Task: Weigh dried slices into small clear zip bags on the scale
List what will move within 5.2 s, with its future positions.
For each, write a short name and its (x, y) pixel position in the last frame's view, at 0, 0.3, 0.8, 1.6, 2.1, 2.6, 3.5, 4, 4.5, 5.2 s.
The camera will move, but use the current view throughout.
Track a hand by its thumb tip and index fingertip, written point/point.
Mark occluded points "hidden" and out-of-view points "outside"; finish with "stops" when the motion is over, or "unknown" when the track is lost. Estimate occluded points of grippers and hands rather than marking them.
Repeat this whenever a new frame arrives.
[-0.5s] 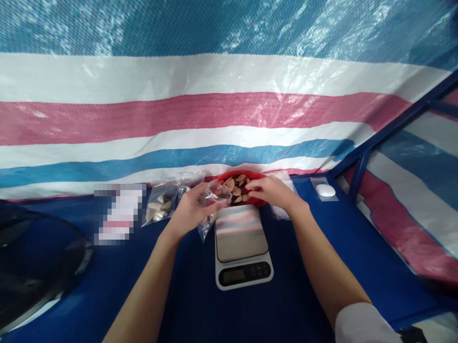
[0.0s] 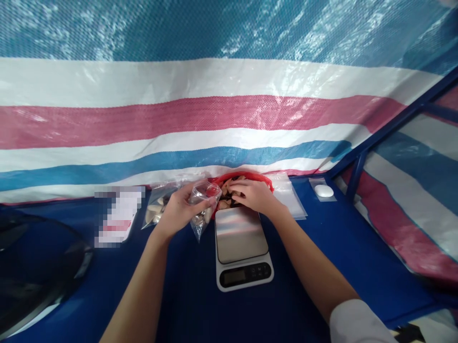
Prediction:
small clear zip bag with dried slices: (204, 208) (202, 208) (201, 209) (204, 208) (204, 209) (207, 208) (215, 212) (217, 211) (231, 213) (243, 223)
left hand: (217, 199)/(209, 181) (213, 198)/(207, 181) (215, 197)/(209, 181) (217, 200)/(211, 181) (218, 200)/(214, 182) (222, 202)/(219, 183) (235, 213)/(233, 186) (235, 209)/(230, 181) (234, 219)/(233, 188) (228, 238)/(229, 217)
right hand: (234, 195)/(227, 191) (221, 202)/(220, 190) (228, 199)/(225, 187) (226, 193)/(226, 187) (234, 191)/(229, 185) (235, 193)/(232, 188) unknown

